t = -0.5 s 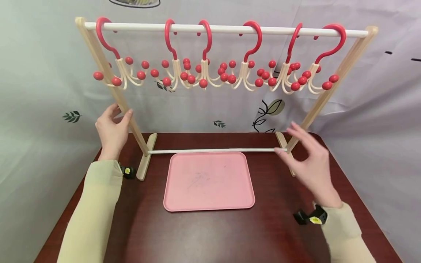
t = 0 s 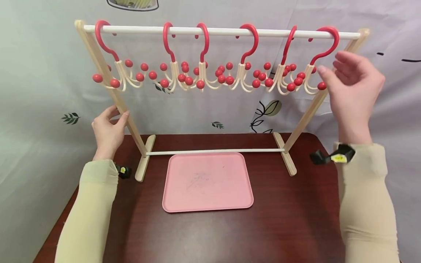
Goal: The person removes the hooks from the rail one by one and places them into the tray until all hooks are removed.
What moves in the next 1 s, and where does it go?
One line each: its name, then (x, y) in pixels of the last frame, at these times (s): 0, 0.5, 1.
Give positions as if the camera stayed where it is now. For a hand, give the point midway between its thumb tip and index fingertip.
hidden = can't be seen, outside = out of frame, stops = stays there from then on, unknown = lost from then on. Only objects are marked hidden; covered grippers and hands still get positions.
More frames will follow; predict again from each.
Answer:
red and cream multi-prong hook: (309, 69) (309, 69) (315, 64)
right hand: (330, 59) (330, 41) (338, 36)

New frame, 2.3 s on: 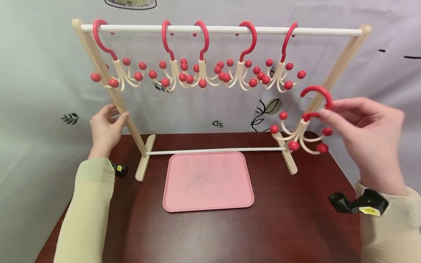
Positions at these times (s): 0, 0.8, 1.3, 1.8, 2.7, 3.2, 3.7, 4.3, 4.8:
red and cream multi-prong hook: (303, 126) (237, 154) (215, 162) (200, 162) (188, 164) stops
right hand: (328, 109) (245, 141) (217, 151) (201, 153) (188, 157) (188, 155) (185, 153) (211, 114) (280, 57)

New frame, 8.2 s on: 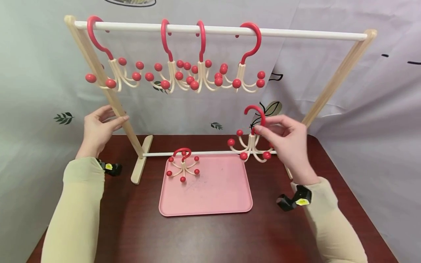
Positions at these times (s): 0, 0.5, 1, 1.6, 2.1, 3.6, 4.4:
red and cream multi-prong hook: (252, 139) (229, 161) (217, 166) (210, 166) stops
right hand: (258, 125) (228, 151) (217, 157) (209, 158) (212, 155) (253, 47) (252, 42)

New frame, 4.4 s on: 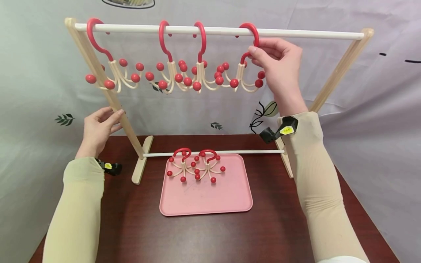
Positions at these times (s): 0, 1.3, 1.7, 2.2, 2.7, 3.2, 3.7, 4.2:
red and cream multi-prong hook: (241, 69) (260, 77) (256, 107) (244, 148) (233, 167) stops
right hand: (249, 43) (278, 53) (269, 90) (250, 138) (239, 158) (236, 160) (239, 147) (243, 108)

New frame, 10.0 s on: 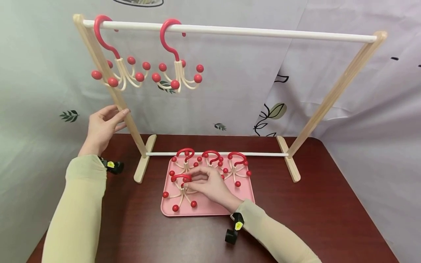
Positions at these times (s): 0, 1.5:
right hand: (182, 180) (170, 51)

